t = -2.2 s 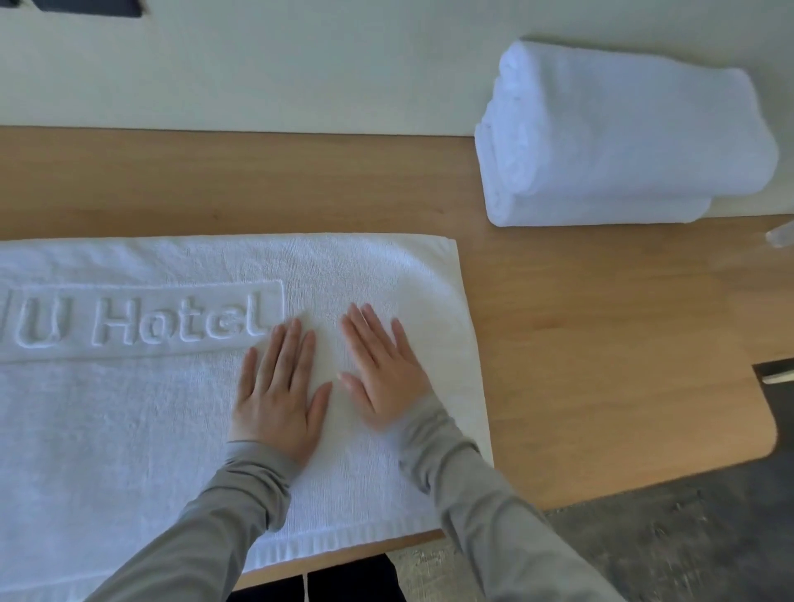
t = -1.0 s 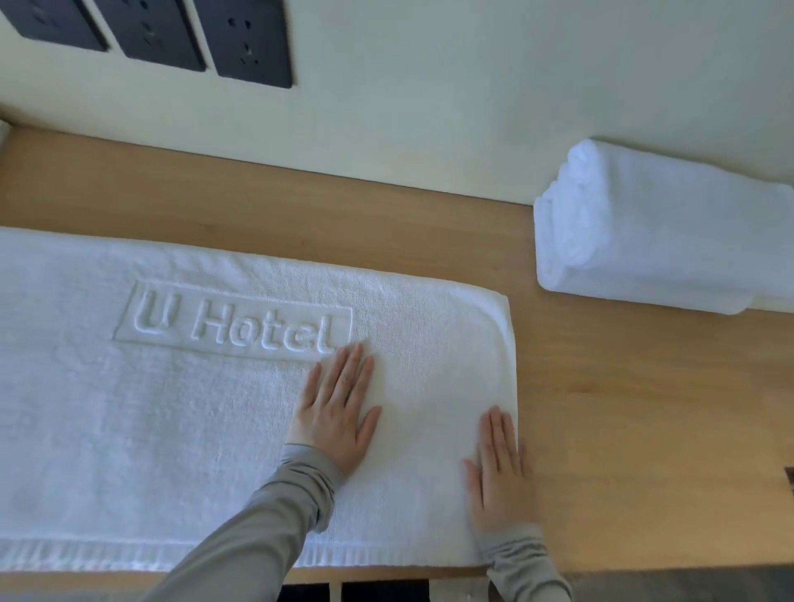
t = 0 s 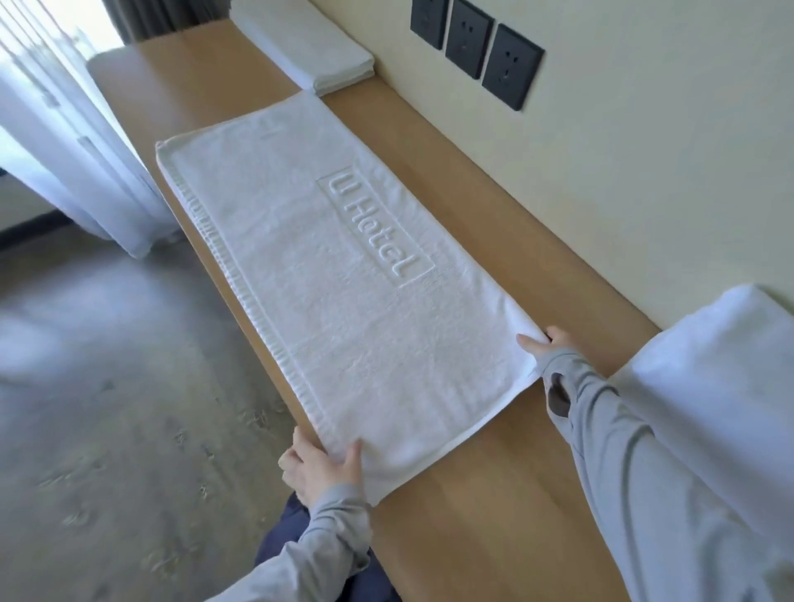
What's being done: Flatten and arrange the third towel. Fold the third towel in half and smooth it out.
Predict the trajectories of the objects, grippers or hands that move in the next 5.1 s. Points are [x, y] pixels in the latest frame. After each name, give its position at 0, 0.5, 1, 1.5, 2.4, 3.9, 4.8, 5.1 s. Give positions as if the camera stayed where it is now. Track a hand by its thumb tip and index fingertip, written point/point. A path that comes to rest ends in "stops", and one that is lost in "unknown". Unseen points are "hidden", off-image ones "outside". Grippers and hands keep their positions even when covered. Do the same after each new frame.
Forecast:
white U Hotel towel: [347, 292] [350, 293] [373, 291] [340, 249] [303, 214] [300, 196] [295, 196] [290, 197]
left hand: [360, 441]/[298, 432] [379, 440]/[353, 466] [399, 438]/[391, 442] [256, 269]/[259, 281] [168, 148]/[171, 168] [196, 173]/[182, 160] [172, 123]/[174, 126] [233, 167]/[237, 153]
right hand: [517, 336]/[530, 341] [524, 332]/[538, 332] [574, 303]/[578, 305] [505, 140]/[506, 132] [320, 101]/[318, 99] [310, 104]/[309, 100] [304, 88]/[304, 78] [264, 145]/[259, 128]

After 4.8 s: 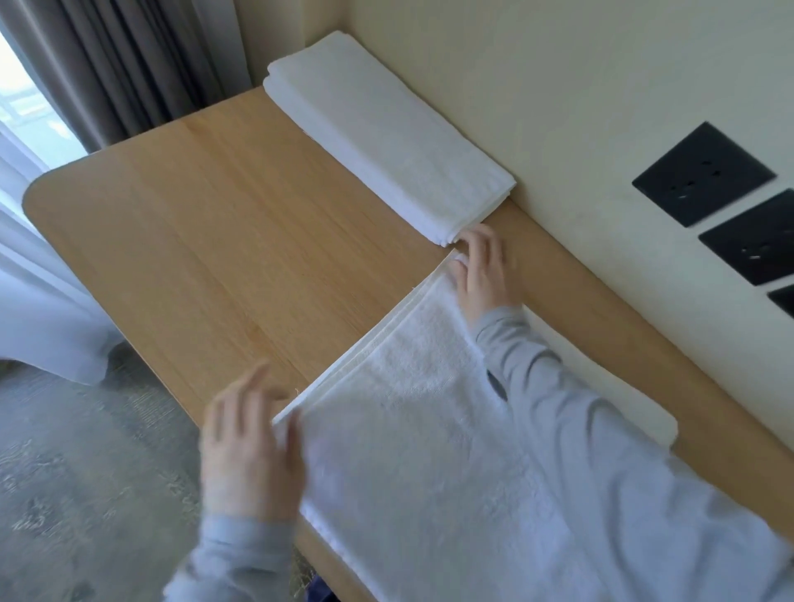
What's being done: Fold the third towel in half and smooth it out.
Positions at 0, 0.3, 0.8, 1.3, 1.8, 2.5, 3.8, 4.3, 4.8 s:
white U Hotel towel: [465, 441] [463, 449] [463, 449] [463, 449] [463, 449] [463, 449] [474, 472] [606, 544] [575, 538]
left hand: [292, 406]/[289, 399] [393, 443]/[370, 387] [381, 436]/[344, 381] [380, 434]/[341, 378] [399, 441]/[350, 379] [535, 581]/[472, 502] [375, 501]/[357, 525] [551, 413]/[506, 395] [607, 543]/[600, 473]
right hand: [462, 266]/[460, 247] [420, 376]/[399, 340] [378, 433]/[367, 378] [457, 440]/[460, 377] [588, 406]/[602, 360] [635, 430]/[644, 376] [527, 337]/[551, 339] [774, 572]/outside [635, 568]/[644, 516]

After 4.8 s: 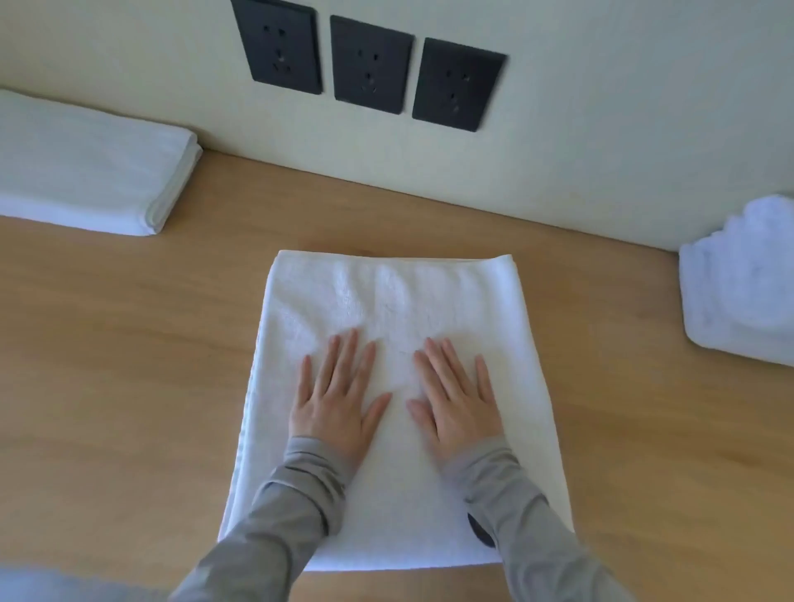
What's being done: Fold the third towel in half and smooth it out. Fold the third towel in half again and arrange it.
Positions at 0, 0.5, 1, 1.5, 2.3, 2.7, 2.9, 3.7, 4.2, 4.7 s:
white U Hotel towel: [395, 397] [395, 397] [399, 388] [398, 333] [395, 351] [385, 352] stops
left hand: [384, 392]/[368, 341] [328, 522]/[333, 436] [269, 509]/[284, 467] [273, 237]/[249, 243] [275, 278]/[240, 296] [275, 273]/[248, 294] [297, 273]/[244, 263] [330, 316]/[318, 270] [409, 428]/[401, 337] [348, 391]/[328, 318]
right hand: [417, 394]/[421, 350] [485, 519]/[490, 440] [532, 509]/[526, 453] [525, 259]/[541, 259] [536, 298]/[524, 316] [511, 316]/[509, 332] [521, 321]/[530, 330] [463, 326]/[483, 285] [416, 418]/[436, 330] [472, 395]/[502, 315]

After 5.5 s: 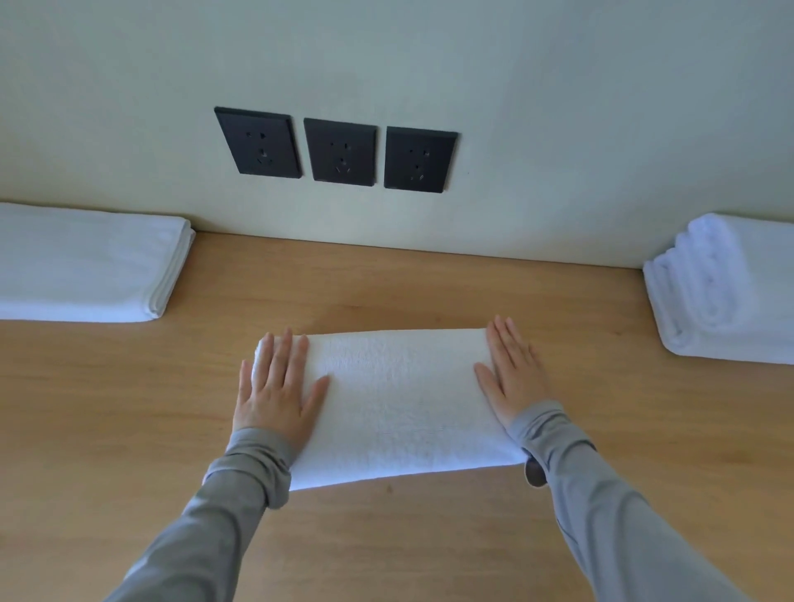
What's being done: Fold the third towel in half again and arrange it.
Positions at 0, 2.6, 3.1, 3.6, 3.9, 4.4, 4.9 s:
white U Hotel towel: [387, 403] hidden outside outside outside outside outside

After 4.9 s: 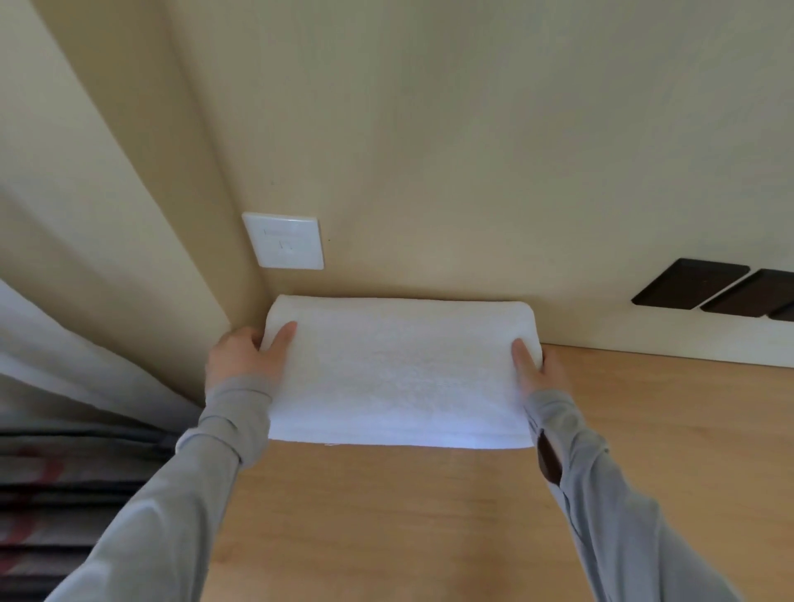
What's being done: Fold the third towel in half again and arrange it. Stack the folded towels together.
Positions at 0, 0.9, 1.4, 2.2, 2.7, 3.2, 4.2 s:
left hand: [287, 322]/[263, 354] [247, 364]/[244, 376] [338, 344]/[321, 325] [417, 356]/[408, 308] [340, 352]/[328, 313] [501, 382]/[488, 332] outside
right hand: [512, 342]/[516, 358] [539, 378]/[541, 406] [523, 349]/[548, 326] [443, 351]/[452, 310] [488, 371]/[494, 334] [640, 410]/[642, 361] outside

